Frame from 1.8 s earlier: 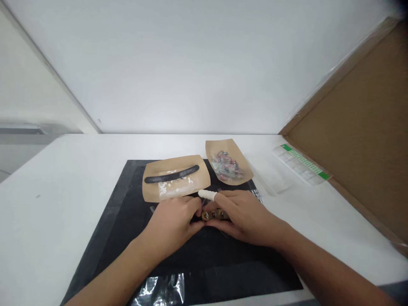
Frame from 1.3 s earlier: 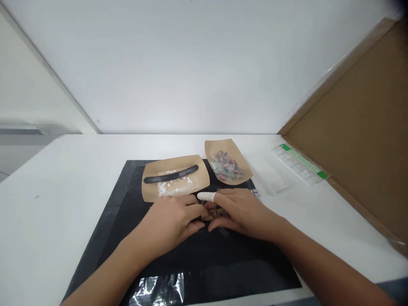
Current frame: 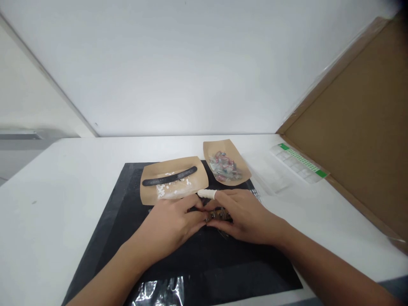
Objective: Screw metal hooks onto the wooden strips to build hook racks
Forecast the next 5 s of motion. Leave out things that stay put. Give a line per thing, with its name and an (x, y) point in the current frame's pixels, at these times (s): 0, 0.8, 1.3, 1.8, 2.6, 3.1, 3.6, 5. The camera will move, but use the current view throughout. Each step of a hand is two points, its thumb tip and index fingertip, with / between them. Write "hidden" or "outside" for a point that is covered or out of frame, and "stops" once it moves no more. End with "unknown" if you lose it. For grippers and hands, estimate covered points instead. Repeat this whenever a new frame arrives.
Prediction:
left hand: (206, 220)/(207, 220) (207, 218)/(201, 221) (205, 219)/(202, 221) (204, 221)/(202, 210) (203, 220)/(203, 211) (203, 219)/(201, 213) (205, 219)/(201, 214) (205, 219)/(201, 216)
right hand: (210, 223)/(211, 212) (209, 221)/(206, 213) (209, 221)/(208, 213) (212, 221)/(209, 212) (233, 212)/(227, 191) (235, 218)/(223, 190) (236, 218)/(224, 194) (240, 215)/(245, 212)

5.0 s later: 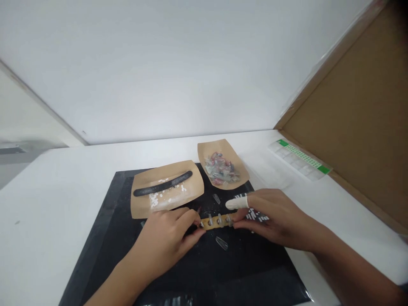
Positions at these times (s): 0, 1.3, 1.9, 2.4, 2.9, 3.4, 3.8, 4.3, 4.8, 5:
right hand: (238, 224)/(243, 220) (233, 226)/(236, 222) (232, 227)/(238, 221) (233, 229)/(230, 218) (233, 231)/(228, 211) (232, 229)/(234, 216) (232, 230)/(232, 216) (230, 232)/(234, 216) (232, 213)/(232, 197) (241, 180)/(249, 182)

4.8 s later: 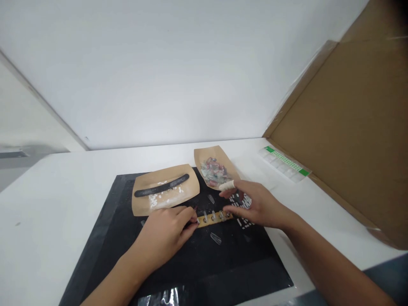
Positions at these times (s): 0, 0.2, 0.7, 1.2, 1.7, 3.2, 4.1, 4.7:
pinkish artificial nail tip: hidden hidden hidden (224, 173) (225, 171) (209, 208) (209, 219) (210, 223)
left hand: (193, 223)/(195, 222) (196, 225)/(195, 222) (197, 225)/(194, 223) (200, 230)/(193, 221) (204, 232)/(194, 221) (205, 217)/(207, 208) (202, 222)/(210, 219) (205, 224)/(209, 223)
right hand: (225, 209)/(225, 196) (232, 181)/(239, 183) (226, 180)/(229, 176) (226, 176)/(233, 175) (226, 171)/(230, 170) (213, 207)/(217, 199) (213, 228)/(214, 214) (211, 236)/(214, 218)

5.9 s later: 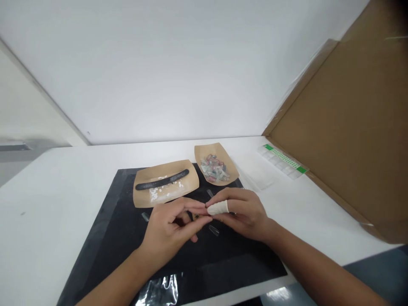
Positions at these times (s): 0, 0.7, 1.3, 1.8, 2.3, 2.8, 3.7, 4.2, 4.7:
pinkish artificial nail tip: (208, 213) (212, 214) (230, 207) stops
left hand: (208, 219)/(205, 209) (205, 213)/(203, 196) (198, 213)/(203, 190) (198, 213)/(206, 198) (197, 211)/(205, 198) (198, 212)/(206, 198) (197, 211)/(206, 198) (197, 214)/(207, 203) (197, 215)/(207, 202)
right hand: (212, 217)/(209, 213) (217, 218)/(212, 202) (233, 209)/(230, 201) (231, 209)/(229, 202) (231, 209)/(233, 205) (233, 206)/(236, 209) (230, 206)/(233, 206) (229, 204)/(232, 206) (233, 205)/(233, 208)

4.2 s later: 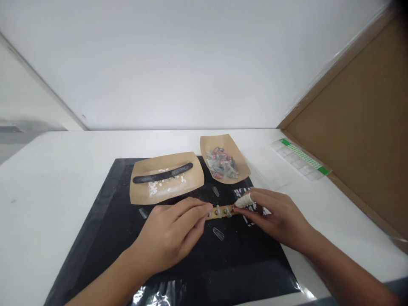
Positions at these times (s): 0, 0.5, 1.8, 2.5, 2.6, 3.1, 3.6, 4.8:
left hand: (201, 218)/(214, 207) (201, 219)/(214, 206) (202, 215)/(213, 203) (201, 214)/(212, 201) (202, 215)/(212, 202) (195, 212)/(210, 200) (185, 200)/(195, 179) (199, 215)/(201, 215)
right hand: (239, 208)/(241, 209) (243, 208)/(242, 211) (239, 208)/(243, 209) (240, 206)/(242, 208) (240, 205)/(242, 206) (248, 192)/(256, 198) (275, 177)/(268, 190) (258, 196)/(273, 189)

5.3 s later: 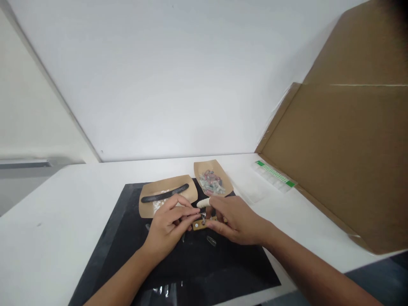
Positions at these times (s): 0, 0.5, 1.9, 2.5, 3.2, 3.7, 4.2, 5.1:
clear artificial nail tip: (201, 213) (203, 219) (200, 219) (198, 222) (198, 218) (203, 213) stops
left hand: (195, 214)/(201, 211) (198, 220)/(205, 218) (194, 223)/(199, 226) (196, 223)/(196, 225) (195, 217)/(196, 224) (193, 217)/(194, 223) (192, 216)/(193, 219) (186, 204)/(186, 204)
right hand: (205, 225)/(211, 218) (205, 222)/(212, 232) (206, 217)/(205, 225) (205, 221)/(204, 232) (205, 213)/(201, 227) (205, 211)/(202, 221) (203, 215)/(200, 225) (205, 210)/(201, 220)

